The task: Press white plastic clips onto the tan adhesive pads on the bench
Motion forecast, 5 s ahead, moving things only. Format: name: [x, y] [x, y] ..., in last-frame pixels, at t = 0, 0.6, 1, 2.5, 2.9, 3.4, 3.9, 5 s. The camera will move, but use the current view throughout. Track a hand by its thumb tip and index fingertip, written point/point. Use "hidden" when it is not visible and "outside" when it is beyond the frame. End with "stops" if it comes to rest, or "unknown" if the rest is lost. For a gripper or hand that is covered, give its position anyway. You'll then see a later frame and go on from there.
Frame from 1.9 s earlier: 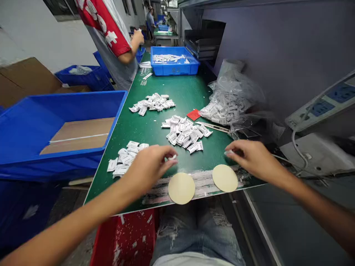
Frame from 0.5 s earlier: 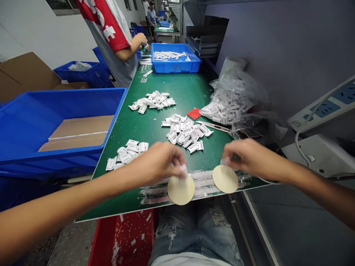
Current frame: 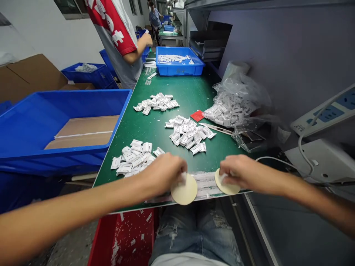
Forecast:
white plastic clip: [183, 178] [184, 184] [166, 134] hidden hidden hidden hidden hidden
white plastic clip: [223, 178] [224, 181] [216, 154] hidden hidden hidden hidden hidden
white plastic clip: hidden hidden hidden [140, 170] [169, 169] [173, 179] [183, 183] [184, 189]
white plastic clip: hidden hidden hidden [176, 139] [167, 146] [219, 162] [221, 175] [221, 188]
left hand: [185, 177]/[185, 174] [186, 180]/[185, 176] [170, 137]/[170, 135] [142, 169]/[144, 167] [172, 171]/[175, 171] [175, 180]/[174, 174] [180, 185]/[183, 183] [181, 184]/[184, 186]
right hand: [225, 172]/[227, 171] [225, 173]/[228, 171] [218, 154]/[218, 155] [176, 139]/[176, 138] [168, 147]/[168, 145] [216, 161]/[208, 163] [228, 177]/[220, 175] [227, 180]/[222, 181]

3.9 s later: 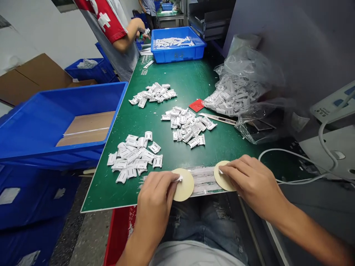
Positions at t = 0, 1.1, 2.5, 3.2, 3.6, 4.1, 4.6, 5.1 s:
white plastic clip: [179, 179] [180, 185] [182, 190] [177, 177] [178, 178] hidden hidden hidden
white plastic clip: [221, 171] [221, 184] [223, 189] [227, 174] [224, 175] [222, 171] [225, 186] [223, 173]
left hand: [176, 181]/[179, 179] [176, 181]/[181, 182] [176, 185]/[180, 188] [174, 178]/[180, 174] [173, 184]/[180, 181] [177, 180]/[182, 181] [177, 181]/[184, 183] [180, 182]/[185, 184]
right hand: [228, 173]/[220, 170] [227, 176]/[223, 176] [233, 189]/[224, 187] [226, 174]/[223, 169] [230, 180]/[226, 174] [228, 176]/[226, 176] [226, 175]/[225, 176] [229, 175]/[229, 176]

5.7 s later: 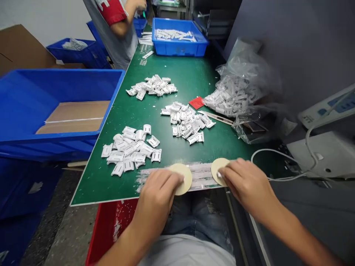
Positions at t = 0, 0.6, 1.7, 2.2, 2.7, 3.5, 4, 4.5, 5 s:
white plastic clip: [181, 182] [184, 186] [180, 212] [155, 191] [159, 176] [169, 171] [174, 169] [178, 173] [183, 178]
white plastic clip: [220, 174] [221, 178] [236, 199] [238, 180] [232, 169] [231, 169] [224, 170] [229, 147] [227, 176]
left hand: [179, 175]/[186, 177] [181, 178]/[186, 181] [173, 214]/[182, 210] [161, 185]/[161, 179] [158, 176]/[152, 157] unknown
right hand: [225, 166]/[223, 169] [225, 168]/[221, 170] [243, 204]/[233, 196] [241, 186]/[240, 181] [234, 174]/[231, 162] [227, 158]/[226, 159] [225, 161]/[225, 163] [224, 158]/[226, 158] [223, 159]/[227, 159]

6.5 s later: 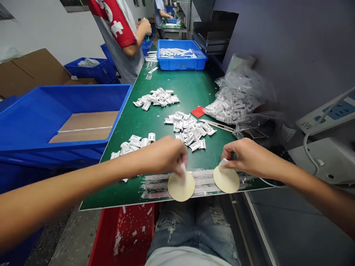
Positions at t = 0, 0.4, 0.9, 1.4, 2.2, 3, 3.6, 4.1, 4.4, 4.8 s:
white plastic clip: [183, 169] [179, 162] [178, 171] [180, 188] [186, 192] [135, 163] [143, 143] hidden hidden hidden
white plastic clip: [224, 164] [225, 156] [224, 156] [220, 176] [202, 193] [174, 173] [187, 138] hidden hidden hidden
white plastic clip: hidden hidden hidden hidden hidden hidden hidden [179, 138] [171, 136] [182, 174]
white plastic clip: hidden hidden hidden hidden hidden hidden hidden [187, 138] [177, 141] [195, 169]
left hand: [180, 176]/[180, 171] [177, 172]/[176, 168] [178, 176]/[177, 173] [184, 186]/[176, 178] [185, 189]/[181, 185] [136, 171]/[134, 164] [145, 145]/[149, 141] [180, 143]/[180, 136] [172, 143]/[176, 127] [187, 181]/[191, 162]
right hand: [223, 171]/[227, 171] [222, 173]/[228, 169] [222, 168]/[227, 167] [219, 175]/[220, 171] [207, 183]/[198, 186] [174, 171]/[175, 171] [183, 143]/[178, 141] [186, 138]/[183, 136] [173, 140]/[172, 144] [188, 172]/[179, 174]

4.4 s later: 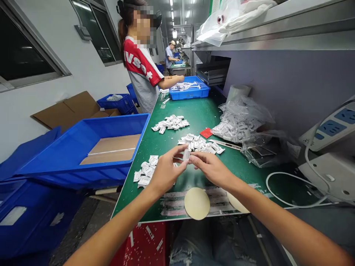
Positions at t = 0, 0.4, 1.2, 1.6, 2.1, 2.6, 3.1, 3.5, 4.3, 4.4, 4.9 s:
white plastic clip: [186, 155] [199, 188] [193, 186] [199, 198] [202, 185] [199, 194] [198, 208] [204, 232] [196, 200] [196, 199] [197, 197]
white plastic clip: [191, 160] [209, 183] [235, 192] [235, 196] [228, 183] [233, 193] [237, 204] [248, 221] [239, 197] [237, 193] [235, 192]
left hand: [187, 161]/[190, 147] [203, 195]/[205, 177] [191, 191]/[194, 181] [195, 198]/[197, 199] [197, 197]/[196, 200] [196, 197]/[196, 201] [195, 197]/[197, 200] [197, 235]/[206, 226] [192, 203]/[197, 197] stops
right hand: [189, 158]/[187, 162] [204, 186]/[196, 187] [244, 195]/[234, 189] [241, 193]/[236, 193] [239, 192]/[241, 198] [239, 195]/[241, 201] [240, 193]/[241, 197] [258, 231]/[246, 222] [243, 197]/[235, 192] [241, 196]/[234, 191] [238, 196]/[231, 189]

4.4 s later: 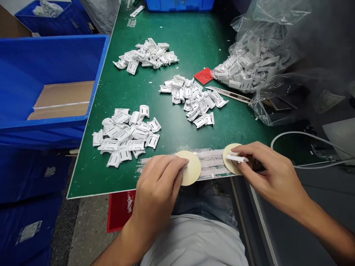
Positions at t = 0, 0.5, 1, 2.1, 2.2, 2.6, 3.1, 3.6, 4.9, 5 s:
white plastic clip: [183, 166] [185, 164] [186, 163] [187, 154] [187, 173] [190, 159] [188, 168] [187, 176] [186, 176] [190, 153]
white plastic clip: [237, 157] [234, 156] [235, 156] [226, 151] [229, 169] [228, 160] [229, 167] [231, 171] [228, 168] [229, 145]
left hand: [179, 170]/[186, 165] [180, 168]/[186, 162] [180, 166]/[186, 162] [182, 164]/[185, 163] [183, 166]/[186, 165] [184, 166]/[184, 166] [185, 162]/[185, 164] [184, 166]/[185, 166] [183, 167]/[183, 169] [182, 168]/[182, 170]
right hand: [241, 160]/[233, 155] [237, 159]/[230, 153] [239, 159]/[229, 149] [235, 160]/[233, 159] [235, 161]/[234, 161] [236, 163]/[238, 168] [239, 160]/[240, 168] [239, 159]/[242, 170] [239, 155]/[239, 163] [240, 157]/[240, 166]

